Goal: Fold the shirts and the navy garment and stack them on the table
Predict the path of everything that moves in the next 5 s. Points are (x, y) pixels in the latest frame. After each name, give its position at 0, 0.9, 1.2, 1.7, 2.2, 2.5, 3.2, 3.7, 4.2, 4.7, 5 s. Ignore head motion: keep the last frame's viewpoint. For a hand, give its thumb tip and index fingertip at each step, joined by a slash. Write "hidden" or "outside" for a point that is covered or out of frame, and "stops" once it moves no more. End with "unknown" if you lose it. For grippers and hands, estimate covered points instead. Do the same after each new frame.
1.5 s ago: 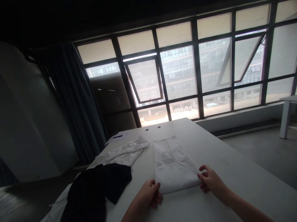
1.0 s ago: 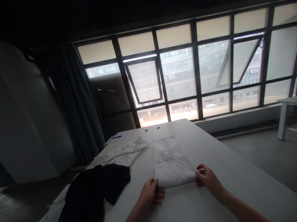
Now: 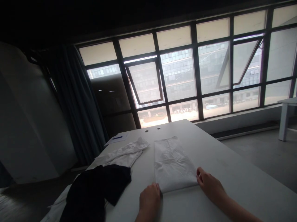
folded white shirt: (173, 165) (173, 167) (174, 169) (178, 180) (178, 180) (179, 181) (175, 177) (178, 181) (176, 186) (182, 188) (183, 190)
left hand: (156, 184)/(156, 191) (155, 183)/(156, 189) (158, 187)/(158, 194) (155, 179)/(155, 187) (158, 175)/(161, 177) (157, 178)/(159, 177) (183, 201)/(175, 179) (172, 195)/(167, 183) (174, 200)/(166, 177) (181, 209)/(181, 191) (185, 205)/(180, 190)
right hand: (199, 176)/(198, 177) (200, 180)/(195, 177) (202, 183)/(197, 180) (201, 173)/(200, 176) (196, 169)/(194, 169) (196, 171)/(194, 173) (188, 195)/(182, 175) (186, 205)/(188, 190) (190, 178)/(186, 176) (199, 167)/(202, 166) (199, 167)/(204, 170)

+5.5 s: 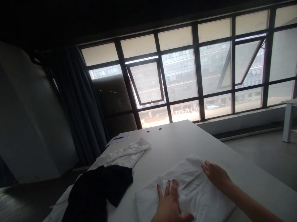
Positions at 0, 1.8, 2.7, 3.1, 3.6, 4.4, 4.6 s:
folded white shirt: (187, 191) (174, 185) (170, 200) (170, 199) (169, 201) (166, 201) (162, 200)
right hand: (203, 166)/(205, 168) (162, 204)/(159, 196) (175, 180)/(175, 178) (179, 172)/(180, 175) (179, 173)/(181, 176) (173, 181)/(170, 176) (162, 204)/(163, 183)

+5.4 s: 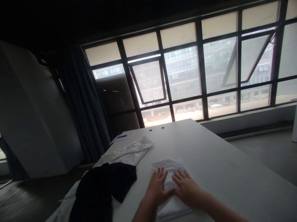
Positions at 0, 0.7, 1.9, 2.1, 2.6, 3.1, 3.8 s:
folded white shirt: (170, 182) (168, 169) (166, 168) (166, 168) (168, 172) (167, 181) (169, 189)
left hand: (175, 194)/(168, 172) (178, 192)/(174, 181) (164, 187)/(169, 185) (158, 188)/(164, 188) (162, 199)/(167, 194) (156, 179)/(154, 176) (153, 174)/(154, 178)
right hand: (174, 189)/(171, 176) (183, 169)/(183, 169) (188, 178)/(181, 176) (192, 176)/(184, 175) (194, 181)/(187, 179) (179, 178)/(175, 169) (174, 185)/(173, 177)

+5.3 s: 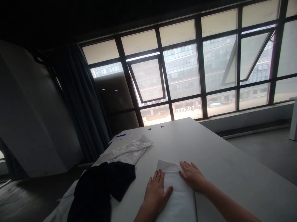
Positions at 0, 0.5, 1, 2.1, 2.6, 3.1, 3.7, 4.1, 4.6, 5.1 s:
folded white shirt: (176, 191) (173, 193) (172, 195) (174, 190) (172, 194) (171, 193) (173, 187) (175, 192) (168, 197) (171, 186)
left hand: (170, 186)/(163, 173) (171, 189)/(171, 175) (169, 187)/(167, 180) (154, 175)/(154, 172) (149, 172)/(150, 175) (148, 173)/(149, 174) (159, 178)/(164, 174) (161, 179)/(162, 170) (164, 183)/(161, 170) (155, 177)/(156, 172)
right hand: (179, 172)/(178, 163) (172, 182)/(171, 169) (178, 189)/(170, 178) (162, 217)/(155, 205) unknown

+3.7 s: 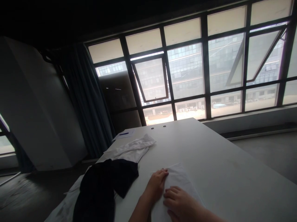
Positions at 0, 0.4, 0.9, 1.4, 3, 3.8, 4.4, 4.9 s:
folded white shirt: (177, 186) (179, 191) (173, 196) (176, 185) (185, 174) (188, 158) (196, 156) (203, 154)
left hand: (163, 176)/(169, 173) (165, 178)/(166, 169) (169, 182)/(165, 169) (159, 176)/(160, 171) (154, 168)/(156, 170) (147, 165)/(153, 168) (153, 167)/(155, 170) (156, 169)/(157, 172)

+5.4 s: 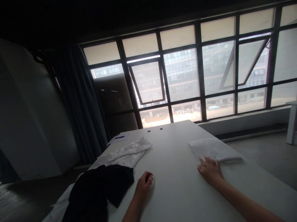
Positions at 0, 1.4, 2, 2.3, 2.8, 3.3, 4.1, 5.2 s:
folded white shirt: (213, 150) (208, 142) stops
navy garment: (95, 190) (95, 190) (95, 190) (95, 190) (92, 195) (92, 192) (169, 190) (190, 193)
left hand: (153, 176)/(153, 178) (154, 180)/(155, 181) (153, 181)/(155, 180) (153, 181)/(156, 180) (130, 175)/(127, 174) (143, 166)/(143, 168) (165, 212)/(163, 190) (151, 194)/(153, 182)
right hand: (200, 165)/(200, 158) (198, 159)/(200, 151) (199, 167)/(197, 159) (189, 176)/(191, 167) (188, 178)/(189, 168) (184, 180)/(180, 170) (205, 177)/(198, 177) (206, 161)/(203, 161)

